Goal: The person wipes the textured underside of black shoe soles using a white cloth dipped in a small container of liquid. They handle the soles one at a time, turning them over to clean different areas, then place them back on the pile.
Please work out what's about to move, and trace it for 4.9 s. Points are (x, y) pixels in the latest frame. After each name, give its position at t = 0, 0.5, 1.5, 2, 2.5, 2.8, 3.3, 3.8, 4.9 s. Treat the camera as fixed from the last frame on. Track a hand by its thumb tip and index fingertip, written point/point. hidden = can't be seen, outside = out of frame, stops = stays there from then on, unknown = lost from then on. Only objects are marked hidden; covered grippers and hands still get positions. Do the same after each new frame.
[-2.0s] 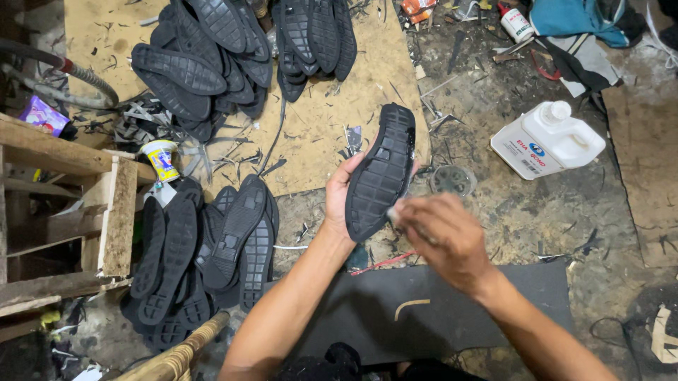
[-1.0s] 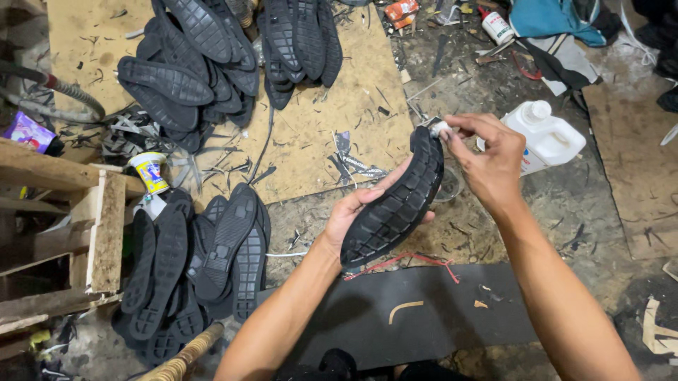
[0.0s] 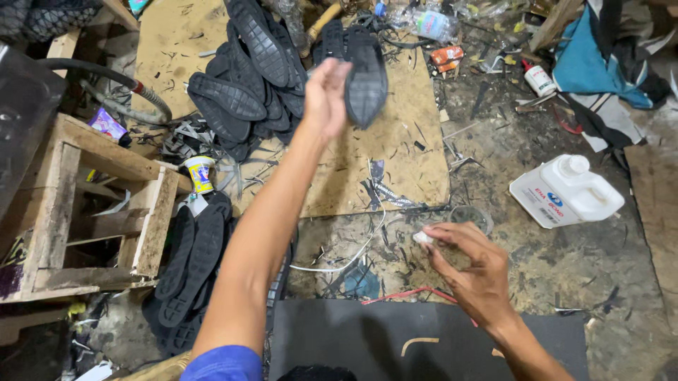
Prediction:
black shoe sole: (259, 248) (257, 248) (417, 197) (420, 198) (414, 220) (431, 233) (433, 239) (434, 239) (421, 228)
small white cloth wad: (423, 239) (469, 205) (503, 193) (478, 221) (489, 205) (457, 203) (453, 200) (492, 170) (481, 195)
left hand: (329, 53)/(338, 54) (275, 241)/(256, 222) (396, 183)/(445, 176) (398, 182)/(458, 167) (394, 181)/(427, 164) (401, 192)/(449, 184) (402, 190)/(457, 184) (400, 188)/(462, 185) (385, 186)/(437, 190)
right hand: (429, 248)/(428, 229) (470, 213)/(472, 199) (508, 201)/(508, 190) (480, 227)/(478, 214) (496, 214)/(497, 194) (463, 214)/(469, 195) (464, 213)/(465, 197) (501, 181)/(504, 164) (493, 210)/(495, 191)

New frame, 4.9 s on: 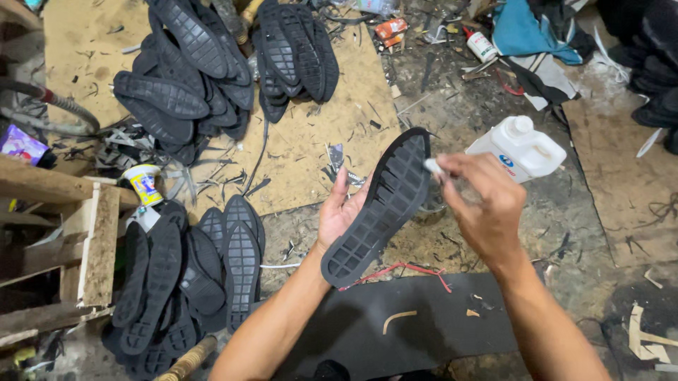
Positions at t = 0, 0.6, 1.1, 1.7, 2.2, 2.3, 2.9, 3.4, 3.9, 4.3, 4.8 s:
black shoe sole: (380, 207) (375, 200) (377, 203) (381, 186) (397, 190) (399, 191) (390, 182) (380, 178) (372, 172) (383, 176) (385, 177)
small white cloth wad: (432, 166) (397, 214) (428, 174) (439, 196) (401, 192) (401, 180) (367, 230) (362, 236) (371, 236) (396, 205) (386, 221)
left hand: (340, 169)/(391, 167) (332, 166)/(385, 161) (335, 169)/(385, 166) (347, 172)/(385, 161) (356, 173)/(401, 167) (357, 178)/(401, 172) (347, 170)/(392, 158) (340, 165)/(383, 152) (329, 159)/(376, 146) (332, 159)/(388, 153) (332, 163)/(388, 156)
right hand: (446, 179)/(444, 160) (407, 226)/(408, 214) (442, 184)/(440, 170) (442, 201)/(441, 189) (412, 201)/(410, 184) (411, 185)/(411, 171) (380, 238)/(378, 219) (375, 248)/(370, 233) (383, 245)/(379, 232) (405, 215)/(404, 200) (398, 231)/(397, 216)

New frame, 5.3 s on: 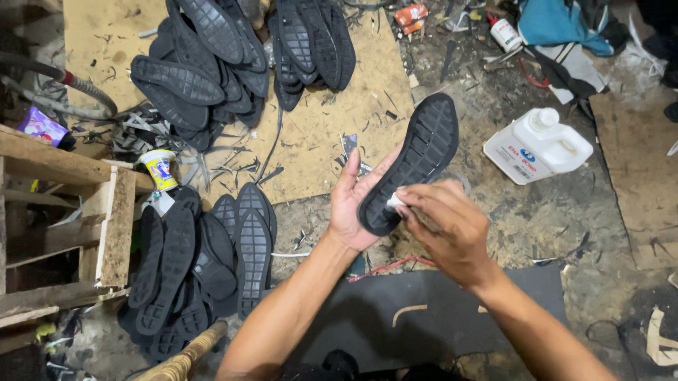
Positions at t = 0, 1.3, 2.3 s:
black shoe sole: (412, 163) (414, 177) (412, 191)
small white cloth wad: (395, 200) (461, 169) (482, 146)
left hand: (352, 151)/(411, 145) (384, 184)/(417, 145) (376, 195)/(419, 149)
right hand: (399, 215)/(402, 201) (463, 181)/(471, 163) (492, 154)/(493, 138)

